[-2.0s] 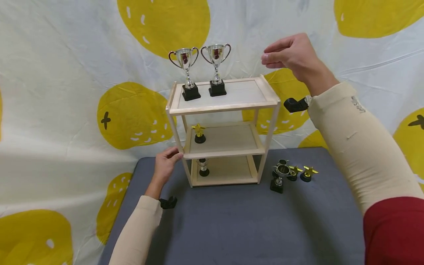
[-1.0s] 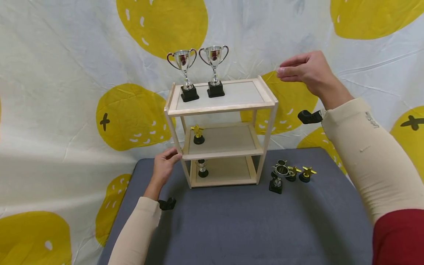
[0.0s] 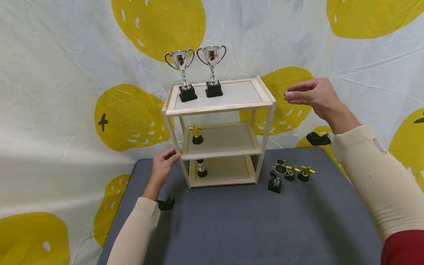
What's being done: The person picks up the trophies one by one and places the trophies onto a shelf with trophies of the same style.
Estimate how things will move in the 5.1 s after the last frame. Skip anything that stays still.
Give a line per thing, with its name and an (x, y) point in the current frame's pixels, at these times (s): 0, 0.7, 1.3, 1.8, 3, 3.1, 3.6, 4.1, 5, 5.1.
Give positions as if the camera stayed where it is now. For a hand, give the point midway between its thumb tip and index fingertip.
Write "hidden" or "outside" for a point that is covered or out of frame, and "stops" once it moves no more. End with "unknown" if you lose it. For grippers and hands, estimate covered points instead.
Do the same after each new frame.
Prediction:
right hand: (292, 93) (297, 114) (298, 135) (298, 142) (295, 157) (295, 159) (292, 164) (288, 168) stops

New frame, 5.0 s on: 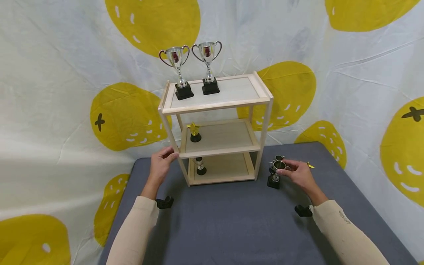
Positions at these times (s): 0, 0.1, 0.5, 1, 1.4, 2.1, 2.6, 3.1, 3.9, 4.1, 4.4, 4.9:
large silver cup trophy with square black base: (276, 174) (276, 174) (277, 174) (278, 174) (280, 173) (282, 172) (280, 172) (277, 171) (272, 171) (271, 171) (269, 172) (266, 172)
right hand: (284, 167) (284, 166) (285, 166) (288, 165) (290, 164) (291, 161) (288, 161) (285, 161) (280, 162) (278, 161) (276, 162) (273, 161)

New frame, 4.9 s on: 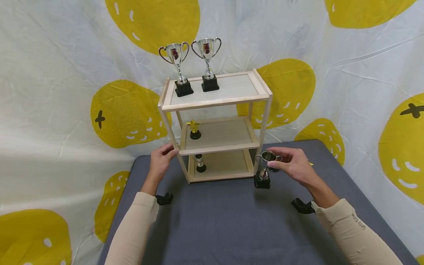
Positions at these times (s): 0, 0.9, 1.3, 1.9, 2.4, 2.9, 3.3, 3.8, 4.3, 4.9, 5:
large silver cup trophy with square black base: (265, 169) (259, 170) (257, 169) (254, 168) (251, 168) (251, 167) (251, 166) (252, 164) (252, 161) stops
right hand: (272, 158) (265, 158) (263, 158) (260, 158) (256, 158) (256, 157) (256, 155) (257, 152) (257, 150) stops

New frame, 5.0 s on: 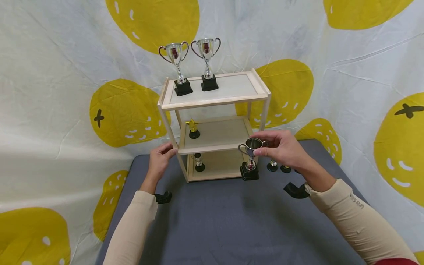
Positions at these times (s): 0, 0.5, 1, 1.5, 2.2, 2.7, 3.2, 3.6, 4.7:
large silver cup trophy with square black base: (251, 158) (251, 155) (252, 151) (253, 147) (252, 143) (253, 138) (253, 135) (252, 131) (252, 122)
right hand: (256, 146) (256, 143) (256, 137) (257, 133) (257, 129) (258, 124) (257, 120) (258, 115) (258, 103)

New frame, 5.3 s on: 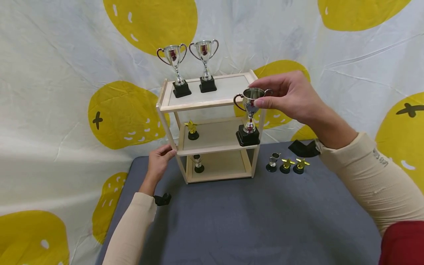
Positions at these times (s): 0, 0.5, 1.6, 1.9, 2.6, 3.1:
large silver cup trophy with square black base: (250, 117) (250, 111) (248, 98) (250, 94) (248, 86) (247, 80)
right hand: (256, 96) (256, 89) (254, 75) (256, 70) (253, 60) (253, 55)

